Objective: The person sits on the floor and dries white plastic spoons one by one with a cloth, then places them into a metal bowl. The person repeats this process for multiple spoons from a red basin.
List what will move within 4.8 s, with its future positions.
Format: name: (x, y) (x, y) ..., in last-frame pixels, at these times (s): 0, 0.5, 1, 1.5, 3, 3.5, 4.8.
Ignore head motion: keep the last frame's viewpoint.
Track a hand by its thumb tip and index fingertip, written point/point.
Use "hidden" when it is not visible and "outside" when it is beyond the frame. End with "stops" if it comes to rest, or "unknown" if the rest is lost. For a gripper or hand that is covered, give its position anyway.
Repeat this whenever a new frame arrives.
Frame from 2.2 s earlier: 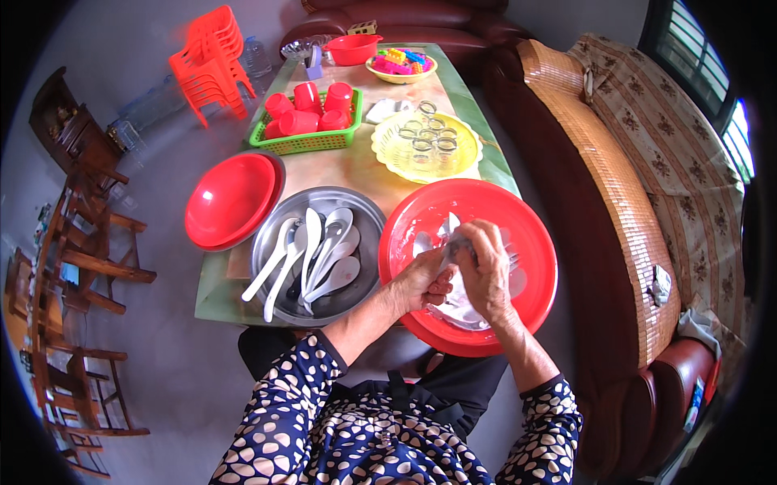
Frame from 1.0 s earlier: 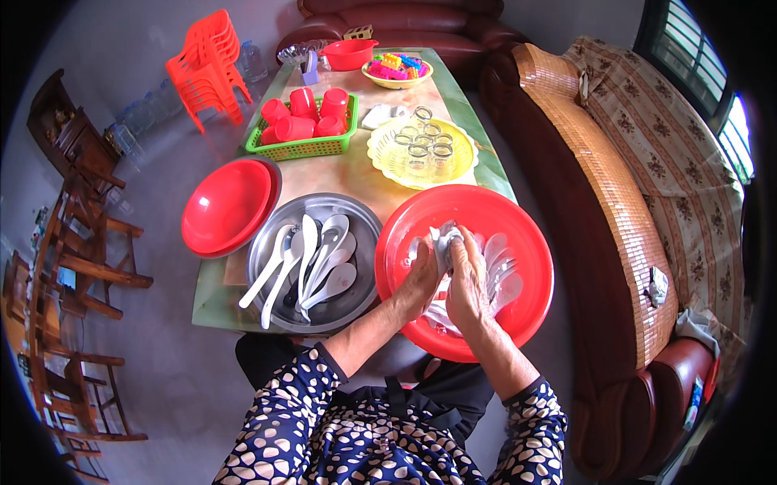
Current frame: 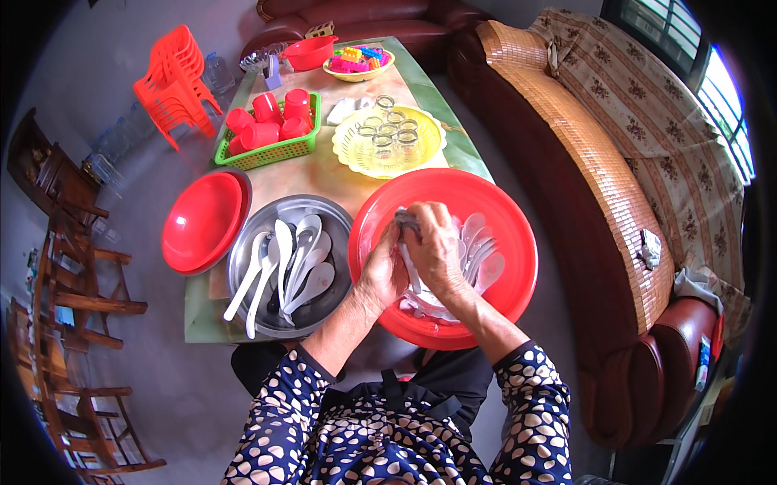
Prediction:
grey cloth: (408, 222) (410, 266) (433, 251) (444, 261) (441, 302) (440, 297) (421, 222)
white plastic spoon: (407, 252) (401, 237) (407, 233) (422, 226) (310, 281) stops
left hand: (391, 224)/(413, 217) (387, 223)/(402, 214) (394, 223)/(409, 215) (424, 235)/(438, 231) (308, 294)/(301, 312) (333, 284)/(321, 279) (403, 241)/(409, 249)
right hand: (412, 232)/(413, 210) (412, 277)/(408, 259) (425, 255)/(428, 235) (426, 267)/(426, 258) (421, 251)/(418, 254) (441, 313)/(433, 300) (430, 233)/(430, 215)

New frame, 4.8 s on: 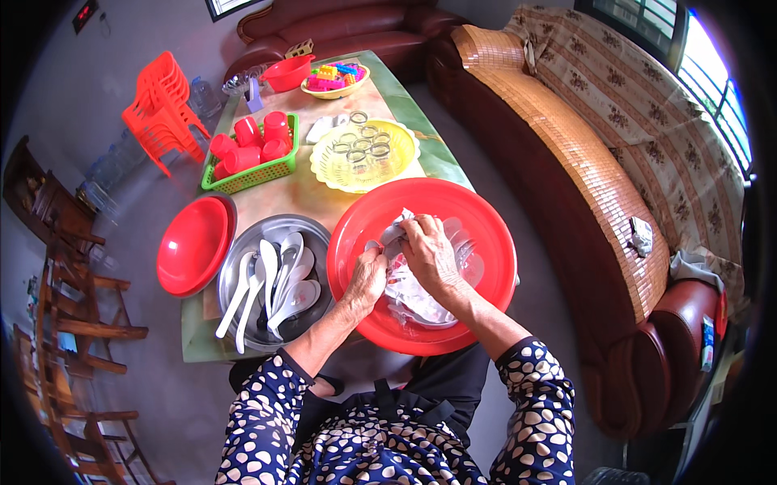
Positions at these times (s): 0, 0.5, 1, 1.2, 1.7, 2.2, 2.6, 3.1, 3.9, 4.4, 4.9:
grey cloth: (396, 233) (399, 231) (418, 244) (418, 260) (397, 220) (389, 244) (414, 260) (397, 223) (408, 291) (428, 293) (428, 293)
white plastic spoon: (379, 246) (389, 246) (404, 238) (403, 247) (394, 241) (390, 230) (394, 237) (386, 234) (397, 233) (436, 222) (446, 233)
left hand: (383, 252)/(389, 260) (379, 231)/(409, 250) (388, 238)/(390, 256) (384, 241)/(390, 256) (400, 252)/(406, 250) (383, 245)/(394, 237) (386, 248)/(389, 238) (373, 230)/(394, 244) (396, 241)/(404, 235) (412, 254)/(412, 272) (426, 262)/(416, 265)
right hand: (407, 243)/(406, 225) (408, 238)/(408, 225) (431, 259)/(432, 240) (438, 265)/(436, 252) (405, 226)/(403, 215) (400, 261)/(401, 238) (435, 263)/(432, 249) (402, 224)/(406, 211) (426, 292)/(423, 270) (459, 214)/(456, 213) (463, 222)/(457, 225)

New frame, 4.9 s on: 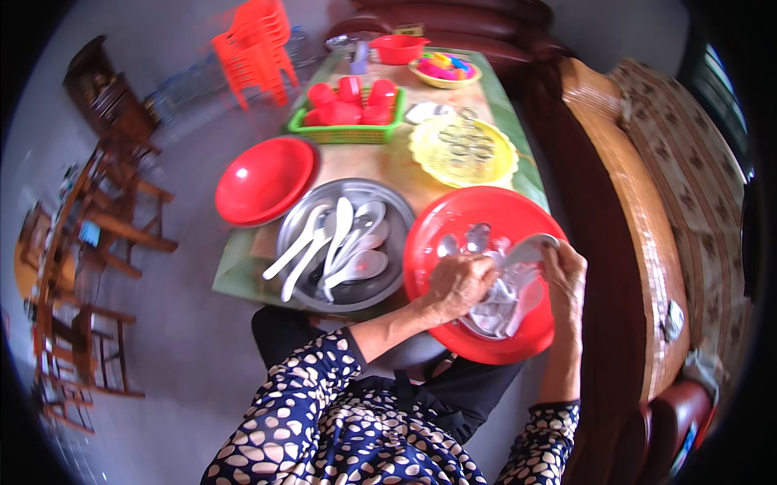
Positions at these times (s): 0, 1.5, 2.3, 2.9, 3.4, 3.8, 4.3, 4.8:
grey cloth: (489, 306) (505, 277) (513, 231) (496, 233) (478, 245) (480, 270) (499, 214) (488, 253)
white plastic spoon: (524, 251) (369, 267) stops
left hand: (497, 272)/(486, 272) (461, 267)/(458, 262) (471, 246)/(470, 238) (471, 250)/(482, 237) (468, 220)/(474, 242) (471, 235)/(474, 243) (478, 236)/(482, 248) (468, 227)/(476, 251)
right hand: (542, 246)/(535, 247) (511, 291)/(507, 268) (507, 243)/(515, 219) (488, 246)/(492, 227) (476, 253)/(477, 244) (487, 274)/(485, 265) (502, 224)/(504, 201) (490, 265)/(494, 249)

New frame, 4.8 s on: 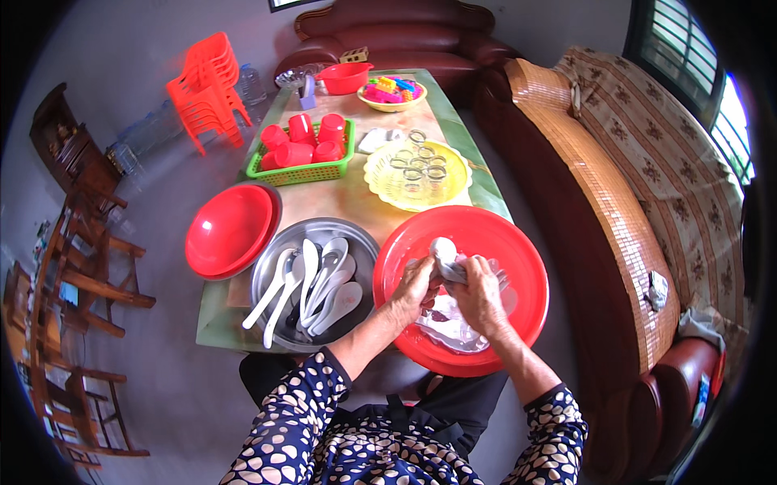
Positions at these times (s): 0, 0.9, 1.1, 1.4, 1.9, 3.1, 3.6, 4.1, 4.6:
grey cloth: (453, 270) (436, 281) (451, 289) (458, 252) (438, 265) (448, 321) stops
white plastic spoon: (442, 253) (437, 249) (433, 256) (430, 249) (434, 241) (493, 263) (424, 271) (310, 284) (310, 284)
left hand: (431, 248)/(443, 270) (423, 247)/(437, 249) (423, 245)/(433, 245) (418, 242)/(435, 255) (419, 239)/(447, 246) (436, 290)/(430, 269) (404, 308)/(391, 312) (308, 305)/(303, 322) (313, 306)/(298, 322)
right hand: (458, 281)/(460, 264) (441, 289)/(441, 275) (462, 297)/(461, 289) (464, 264)/(464, 251) (437, 281)/(435, 260) (510, 251)/(507, 258) (435, 260)/(429, 269) (406, 307)/(405, 300) (429, 294)/(428, 284)

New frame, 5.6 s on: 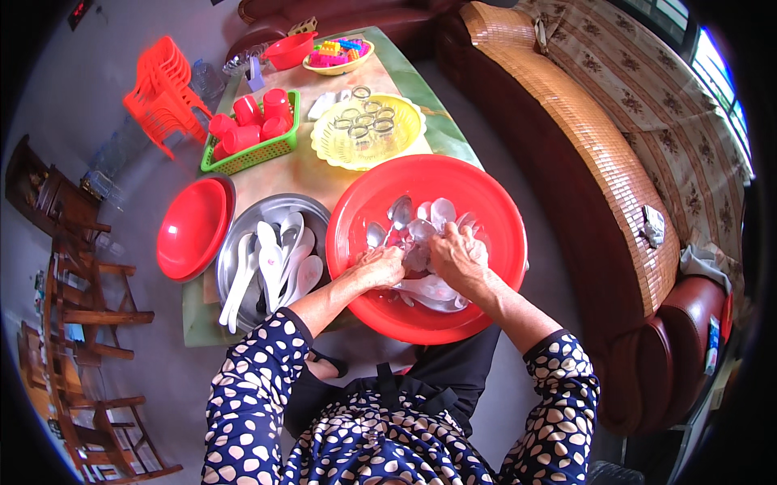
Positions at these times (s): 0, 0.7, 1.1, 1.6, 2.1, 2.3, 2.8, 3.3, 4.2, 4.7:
grey cloth: (421, 252) (402, 212) (399, 238) (395, 253) (419, 225) (384, 220) (392, 213) (418, 249) (388, 258) (386, 234)
white plastic spoon: (410, 255) (389, 220) (398, 215) (391, 216) (393, 218) (382, 221) (388, 227) (402, 219) (386, 227) (378, 215)
left hand: (399, 268)/(393, 263) (384, 220)/(394, 235) (371, 207)/(395, 242) (367, 205)/(388, 226) (397, 224)/(398, 224) (406, 235)/(403, 228) (409, 234)/(406, 220) (401, 223)/(399, 212) (368, 209)/(400, 216) (365, 207)/(401, 211)
right hand: (437, 256)/(437, 250) (413, 225)/(417, 202) (398, 240)/(398, 230) (399, 252)/(396, 249) (427, 231)/(421, 213) (402, 226)/(398, 202) (400, 222)/(401, 197) (421, 231)/(426, 223) (398, 277)/(377, 254) (385, 261)/(378, 231)

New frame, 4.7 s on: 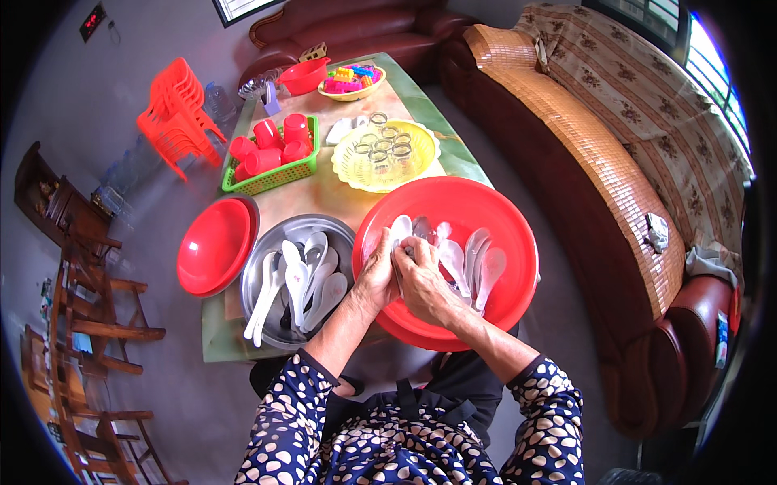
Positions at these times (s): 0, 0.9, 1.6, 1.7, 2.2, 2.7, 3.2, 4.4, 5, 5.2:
grey cloth: (407, 252) (445, 298) (445, 298) (445, 298) (445, 298) (445, 298) (452, 294) (467, 241) (457, 268) (425, 258)
white plastic spoon: (398, 235) (421, 244) (457, 228) (455, 231) (366, 249) (306, 282) stops
white plastic spoon: hidden hidden hidden hidden hidden hidden hidden (437, 274) (420, 253) (424, 242)
left hand: (386, 228)/(419, 231) (426, 254)/(434, 265) (436, 259)/(428, 260) (441, 265)/(427, 272) (356, 283)/(352, 297) (303, 303)/(301, 320) (315, 301)/(297, 316) (429, 290)/(431, 284) (426, 259)/(426, 262) (430, 266)/(432, 258)
right hand: (406, 278)/(398, 250) (435, 232)/(439, 234) (478, 214)/(478, 217) (472, 218)/(472, 222) (448, 275)/(447, 278) (448, 292)/(444, 291) (457, 300)/(448, 284) (478, 249)/(481, 237) (465, 274)/(462, 254) (436, 273)/(429, 247)

